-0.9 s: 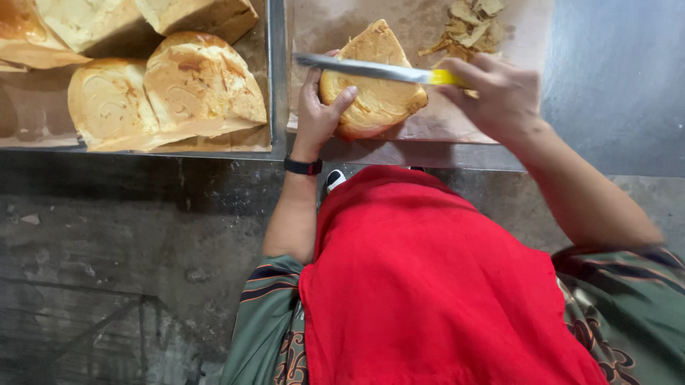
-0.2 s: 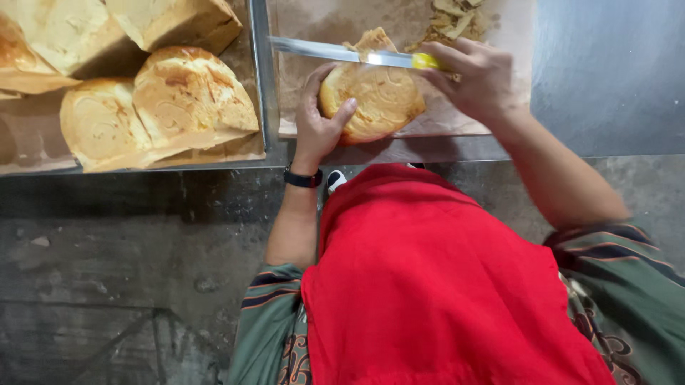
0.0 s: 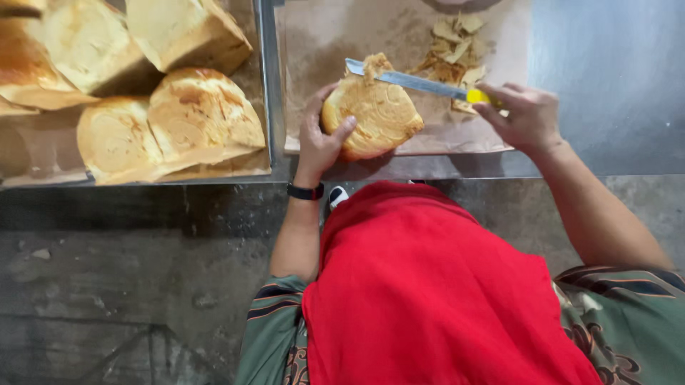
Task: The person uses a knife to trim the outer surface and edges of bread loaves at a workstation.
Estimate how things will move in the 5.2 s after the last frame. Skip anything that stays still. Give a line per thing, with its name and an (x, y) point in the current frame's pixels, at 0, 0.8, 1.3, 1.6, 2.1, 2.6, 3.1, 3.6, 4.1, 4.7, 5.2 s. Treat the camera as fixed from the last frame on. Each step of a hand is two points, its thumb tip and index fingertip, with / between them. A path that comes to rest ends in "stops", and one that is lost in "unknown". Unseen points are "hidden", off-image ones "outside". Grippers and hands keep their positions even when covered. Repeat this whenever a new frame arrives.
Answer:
long knife with yellow-green handle: (441, 89) (375, 31) (491, 41) (440, 74) (462, 113) (441, 101) (464, 90) (460, 95) stops
golden bread loaf: (371, 114) (373, 120) (385, 111) (388, 91) (382, 86) (386, 84) (399, 93) (387, 107) (308, 131) outside outside
left hand: (352, 118)/(336, 86) (346, 82)/(340, 72) (410, 54)/(412, 16) (381, 148)/(353, 66) (369, 115)/(336, 57) (370, 115)/(338, 58) (378, 125)/(344, 59) (366, 143)/(318, 64) (328, 177)/(256, 129) (237, 176)/(143, 159) (175, 202)/(117, 190)
right hand: (462, 101)/(465, 78) (369, 66)/(371, 65) (463, 68)/(473, 57) (459, 103)/(465, 87) (485, 129)/(496, 111) (468, 125)/(473, 108) (481, 113)/(492, 102) (412, 96)/(411, 87) (373, 117)/(349, 142) outside outside

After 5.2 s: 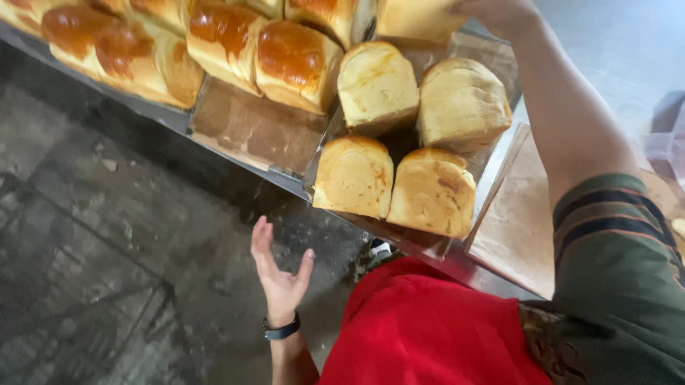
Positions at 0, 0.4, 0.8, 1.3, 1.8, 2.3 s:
long knife with yellow-green handle: (679, 314) (679, 314) (679, 314) (679, 314) (679, 314) (612, 276)
golden bread loaf: (420, 17) (403, 29) (450, 60) hidden hidden hidden
glazed bread loaf with browned side patch: (298, 66) (298, 66) (298, 66) (383, 142) (221, 139) (445, 191)
left hand: (309, 252)/(269, 225) (302, 245)/(271, 215) (321, 212)/(303, 185) (354, 175)/(365, 156) (246, 223)/(264, 157) (395, 232)/(387, 192)
right hand: (443, 20)/(444, 5) (435, 43)/(434, 15) unknown

